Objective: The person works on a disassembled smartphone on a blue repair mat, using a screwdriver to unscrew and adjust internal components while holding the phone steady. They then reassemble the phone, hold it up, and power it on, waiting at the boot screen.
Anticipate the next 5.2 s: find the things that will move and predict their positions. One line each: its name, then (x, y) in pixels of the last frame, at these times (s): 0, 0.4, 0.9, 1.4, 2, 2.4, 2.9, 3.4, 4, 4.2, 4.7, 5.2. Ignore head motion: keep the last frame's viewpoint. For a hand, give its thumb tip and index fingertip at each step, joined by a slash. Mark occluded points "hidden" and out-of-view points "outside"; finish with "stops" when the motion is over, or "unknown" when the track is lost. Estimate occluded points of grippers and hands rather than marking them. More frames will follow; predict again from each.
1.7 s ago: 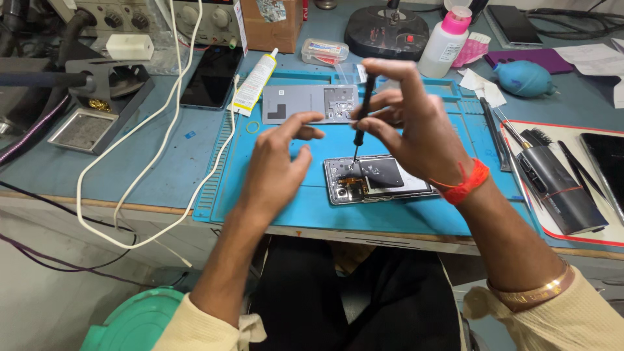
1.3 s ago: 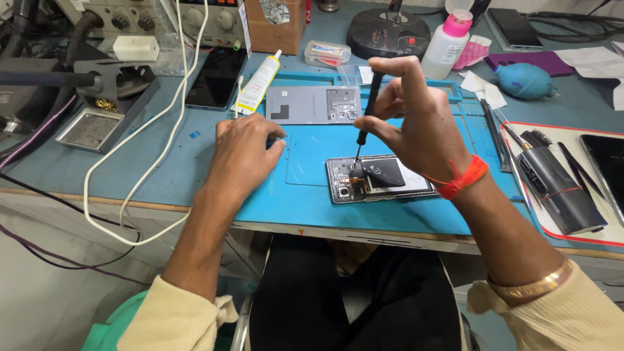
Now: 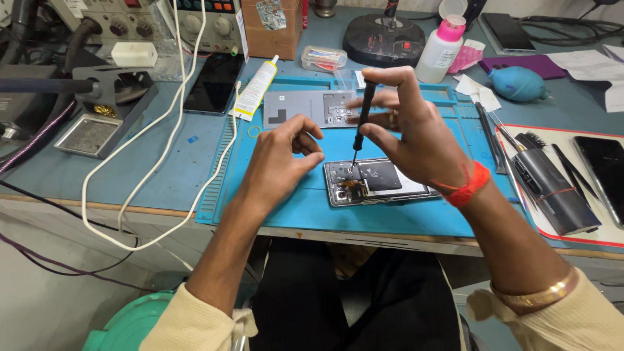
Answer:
black precision screwdriver: (365, 114) (366, 113) (369, 102) (363, 106) (359, 110) (349, 117) (350, 115) (357, 113) (351, 114) stops
left hand: (321, 157)/(317, 140) (330, 159)/(331, 140) (340, 163)/(334, 129) (339, 163)/(338, 128) (333, 168)/(341, 128) (334, 166)/(339, 127) (297, 142)/(303, 120) (285, 154)/(280, 150) (282, 151)/(276, 149) (284, 150)/(277, 147) (290, 146)/(286, 142) (309, 192)/(302, 185)
right hand: (361, 128)/(372, 76) (360, 122)/(373, 69) (359, 110)/(395, 56) (360, 116)/(383, 56) (356, 119)/(369, 65) (352, 128)/(354, 75) (348, 119)/(357, 66) (346, 119)/(367, 66) (342, 124)/(360, 66) (350, 123)/(369, 73) (343, 125)/(355, 68) (344, 124)/(359, 65)

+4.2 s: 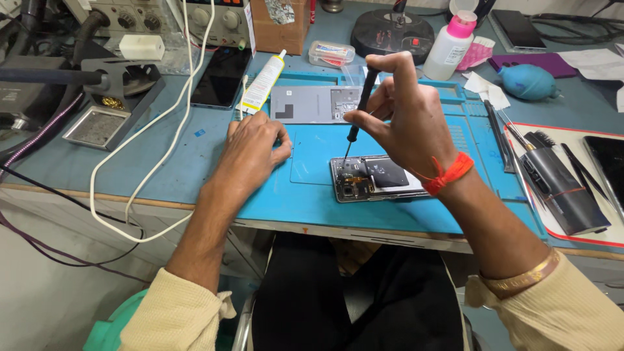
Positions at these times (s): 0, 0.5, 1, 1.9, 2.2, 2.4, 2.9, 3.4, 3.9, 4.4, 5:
black precision screwdriver: (361, 109) (354, 110) (357, 111) (373, 117) (369, 117) (367, 117) (355, 122) (360, 121) (351, 125) (357, 121) (361, 117)
left hand: (289, 146)/(282, 142) (296, 141)/(292, 137) (314, 188)/(307, 181) (342, 180)/(334, 151) (344, 176)/(339, 147) (343, 171)/(346, 140) (331, 172)/(341, 140) (284, 156)/(288, 141) (289, 156)/(283, 154) (284, 139)/(280, 139) (330, 164)/(330, 140)
right hand: (356, 119)/(377, 68) (349, 121)/(363, 63) (350, 120)/(368, 61) (361, 130)/(398, 64) (363, 133)/(390, 64) (359, 130)/(383, 68) (354, 136)/(363, 77) (350, 129)/(372, 72) (352, 140)/(355, 80) (343, 132)/(368, 74) (354, 129)/(376, 71)

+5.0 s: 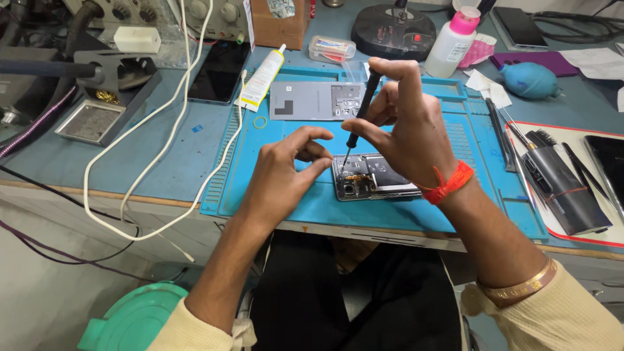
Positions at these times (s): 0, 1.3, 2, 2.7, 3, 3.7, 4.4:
black precision screwdriver: (362, 114) (368, 109) (364, 142) (360, 147) (355, 144) (365, 142) (350, 150)
left hand: (330, 161)/(330, 137) (333, 172)/(332, 139) (337, 199)/(343, 160) (330, 205)/(337, 157) (336, 202)/(334, 155) (337, 208)/(333, 138) (340, 210)/(335, 143)
right hand: (354, 126)/(377, 67) (356, 120)/(395, 58) (361, 158)/(377, 96) (353, 169)/(367, 105) (352, 162)/(361, 99) (348, 155)/(376, 94) (351, 173)/(359, 119)

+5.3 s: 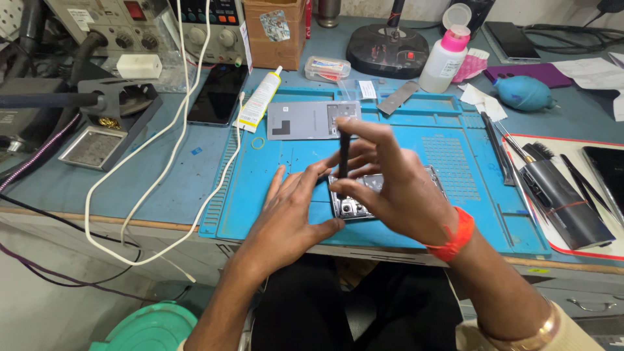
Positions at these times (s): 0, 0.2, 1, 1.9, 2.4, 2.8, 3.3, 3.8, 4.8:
black precision screwdriver: (343, 164) (338, 165) (438, 165) (429, 189) (439, 175) (441, 173) (460, 162) (444, 166) (448, 160)
opened smartphone with exposed internals: (377, 192) (376, 193) (381, 182) (362, 185) stops
left hand: (345, 227)/(330, 159) (345, 227)/(331, 163) (333, 200)/(315, 153) (280, 161)/(273, 153) (277, 165)/(274, 162) (283, 162)/(279, 158) (373, 202)/(373, 185) (376, 200)/(379, 171) (382, 203)/(385, 180)
right hand: (333, 189)/(344, 120) (331, 192)/(339, 127) (423, 176)/(429, 165) (399, 221)/(415, 187) (418, 181)/(418, 169) (422, 175)/(420, 168) (448, 161)/(440, 156) (442, 168)/(479, 122) (446, 167)/(481, 113)

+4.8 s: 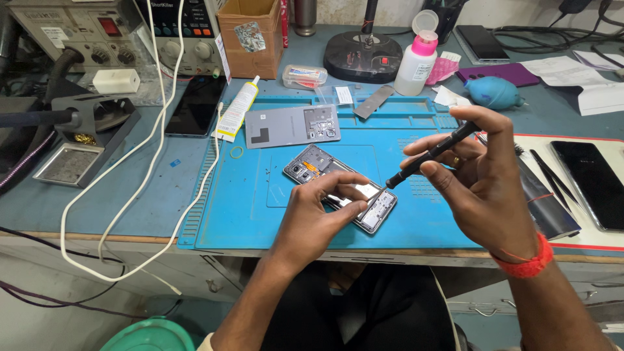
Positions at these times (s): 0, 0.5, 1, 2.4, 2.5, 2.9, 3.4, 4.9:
black precision screwdriver: (423, 161) (433, 156) (428, 161) (397, 162) (394, 166) (399, 162) (396, 166) (413, 169)
left hand: (365, 206)/(366, 183) (377, 203)/(379, 186) (378, 209)/(385, 192) (365, 200)/(361, 182) (364, 200)/(363, 179) (364, 198)/(363, 181) (368, 203)/(364, 181) (371, 220)/(370, 191)
right hand: (422, 167)/(450, 113) (428, 162)/(462, 110) (422, 171)/(446, 120) (385, 175)/(396, 114) (388, 179)/(390, 122) (388, 175)/(396, 123) (387, 179)/(395, 124) (406, 184)/(421, 115)

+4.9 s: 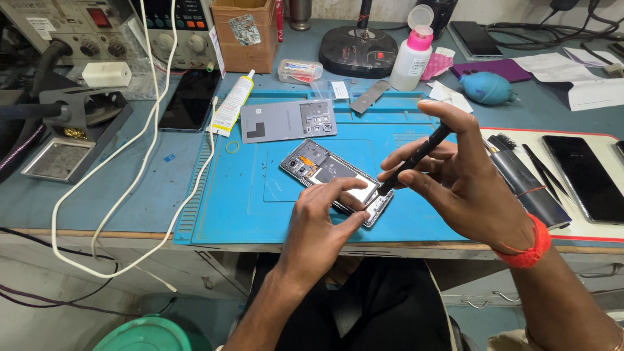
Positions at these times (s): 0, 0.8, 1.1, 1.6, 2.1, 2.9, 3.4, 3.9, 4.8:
black precision screwdriver: (409, 163) (398, 173) (393, 181) (390, 175) (388, 175) (397, 178) (393, 174) (389, 178) (401, 164)
left hand: (368, 215)/(366, 186) (356, 230)/(368, 192) (355, 230)/(367, 194) (311, 206)/(315, 177) (242, 175)/(243, 153) (260, 174)/(254, 172) (262, 171)/(258, 169) (263, 172)/(260, 169) (300, 186)/(296, 179)
right hand: (402, 178)/(417, 110) (390, 191)/(397, 133) (396, 201)/(389, 146) (379, 193)/(379, 139) (378, 190)/(384, 131) (390, 193)/(394, 147) (383, 189)/(400, 141) (382, 194)/(387, 147) (384, 183)/(406, 124)

